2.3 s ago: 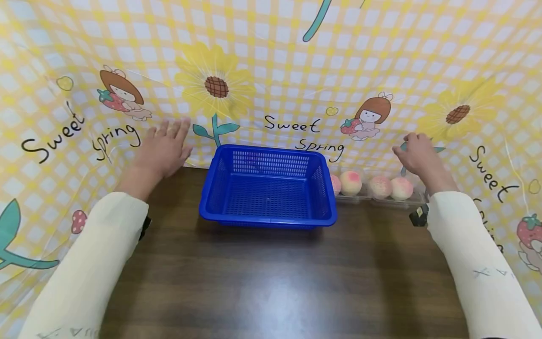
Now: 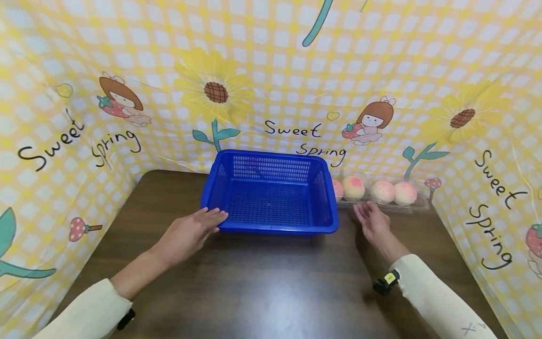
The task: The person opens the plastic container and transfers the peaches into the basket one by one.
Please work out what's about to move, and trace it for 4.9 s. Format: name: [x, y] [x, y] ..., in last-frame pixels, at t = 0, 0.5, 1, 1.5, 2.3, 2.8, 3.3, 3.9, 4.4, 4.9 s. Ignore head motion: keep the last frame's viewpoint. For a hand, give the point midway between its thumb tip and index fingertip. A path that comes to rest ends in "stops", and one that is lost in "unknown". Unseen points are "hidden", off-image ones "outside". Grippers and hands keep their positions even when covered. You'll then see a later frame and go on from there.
clear plastic clamshell container: [350, 192] [350, 192] [351, 197] [354, 204] [357, 218] [358, 226] [360, 234] [362, 242] stops
yellow peach with pink tip: [353, 188] [353, 189] [354, 194] [357, 202] [361, 216] [363, 223] [365, 231] [368, 240] stops
left hand: [214, 222] [215, 222] [215, 221] [214, 221] [215, 221] [215, 221] [215, 220] [235, 222] [312, 257] [323, 251]
right hand: [356, 200] [355, 201] [356, 208] [360, 217] [367, 233] unknown

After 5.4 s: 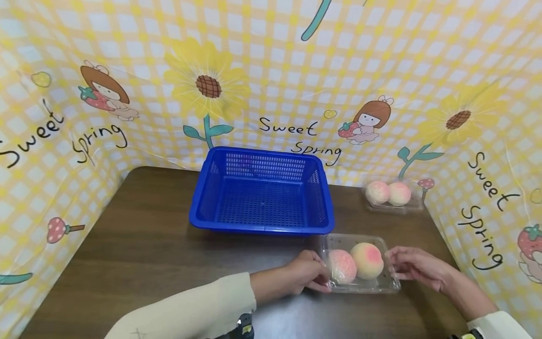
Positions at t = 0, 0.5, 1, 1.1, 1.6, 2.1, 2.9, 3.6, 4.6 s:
clear plastic clamshell container: [359, 264] [319, 274] [276, 273] [272, 272] [269, 269] stops
yellow peach with pink tip: [367, 260] [330, 271] [290, 269] [286, 269] [283, 265] stops
left hand: [316, 271] [273, 276] [229, 274] [227, 272] [224, 272] [221, 266] [274, 281] stops
right hand: [378, 256] [345, 270] [305, 267] [302, 267] [296, 263] [297, 263] [298, 280] stops

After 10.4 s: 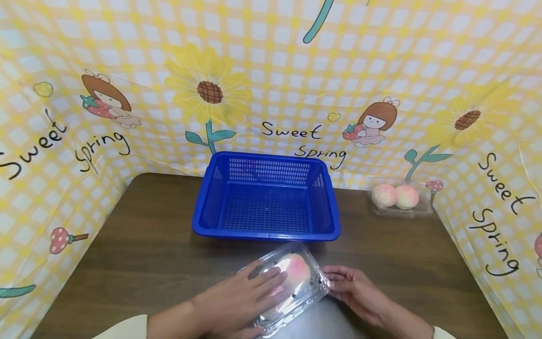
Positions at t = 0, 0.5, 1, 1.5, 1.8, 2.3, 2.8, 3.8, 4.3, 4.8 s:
clear plastic clamshell container: [281, 287] [279, 290] [272, 288] [267, 283] [268, 283] [269, 283] [268, 283] [281, 288] stops
yellow peach with pink tip: [292, 271] [288, 272] [272, 269] [265, 265] [264, 265] [268, 263] [267, 263] [276, 272] [282, 272] [283, 269]
right hand: [315, 276] [313, 268] [301, 285] [291, 299] [292, 299] [293, 304] [292, 304] [306, 311] [310, 313] [311, 309]

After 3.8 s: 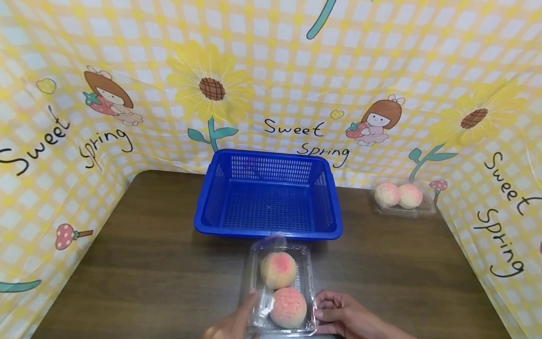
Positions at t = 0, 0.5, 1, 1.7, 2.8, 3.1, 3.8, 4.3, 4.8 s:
yellow peach with pink tip: [278, 270] [284, 270] [284, 268] [286, 261] [284, 262] [284, 261] [282, 262] [286, 261] [292, 253]
right hand: [307, 309] [312, 311] [312, 308] [313, 291] [274, 258] [273, 258] [273, 257] [276, 259] [280, 250]

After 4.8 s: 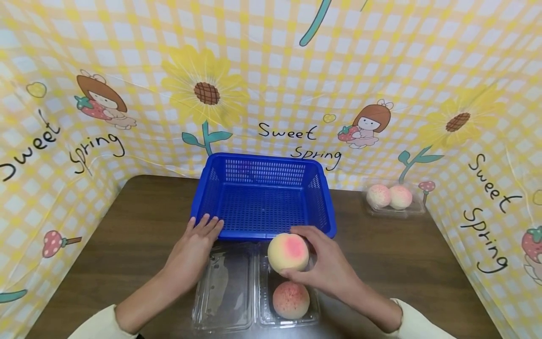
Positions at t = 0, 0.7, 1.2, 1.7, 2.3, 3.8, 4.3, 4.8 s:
yellow peach with pink tip: [288, 254] [292, 231] [290, 205] [277, 185] [261, 169] [234, 175] [230, 184] [231, 185]
right hand: [276, 251] [279, 228] [277, 202] [265, 182] [249, 166] [221, 173] [218, 178] [219, 179]

